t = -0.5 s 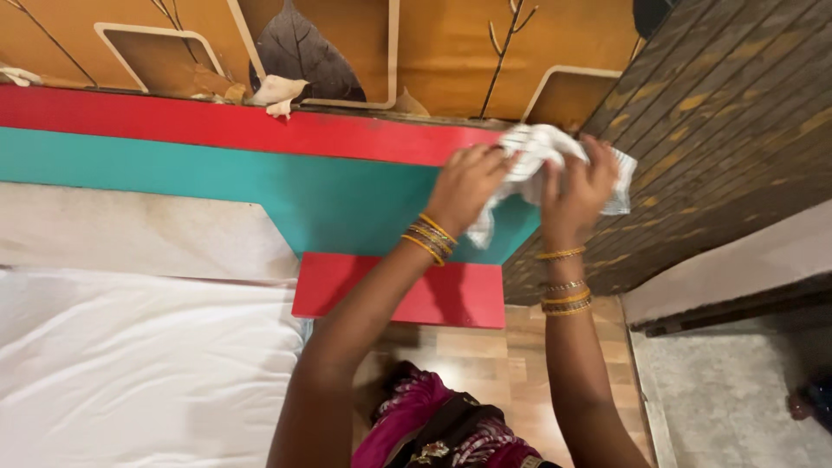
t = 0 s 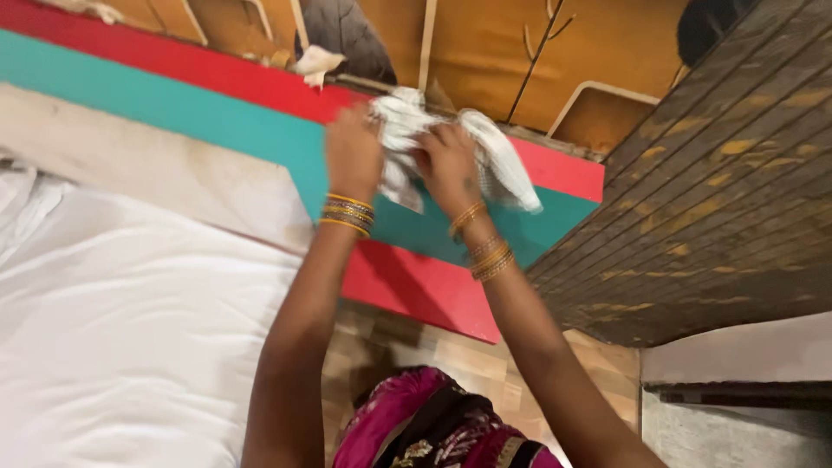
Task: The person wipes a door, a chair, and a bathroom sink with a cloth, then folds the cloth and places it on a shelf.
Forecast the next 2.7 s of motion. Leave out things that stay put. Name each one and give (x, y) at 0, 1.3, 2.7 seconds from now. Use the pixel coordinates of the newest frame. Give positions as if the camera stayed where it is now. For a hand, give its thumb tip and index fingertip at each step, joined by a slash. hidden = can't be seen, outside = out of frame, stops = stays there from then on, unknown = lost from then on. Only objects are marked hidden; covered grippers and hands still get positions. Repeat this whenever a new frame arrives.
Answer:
white striped cloth: (442, 140) (401, 198) (374, 268)
left hand: (382, 122)/(377, 114) (377, 215)/(369, 195) (348, 292)/(358, 280)
right hand: (416, 150)/(421, 140) (427, 224)/(409, 200) (376, 283)/(371, 264)

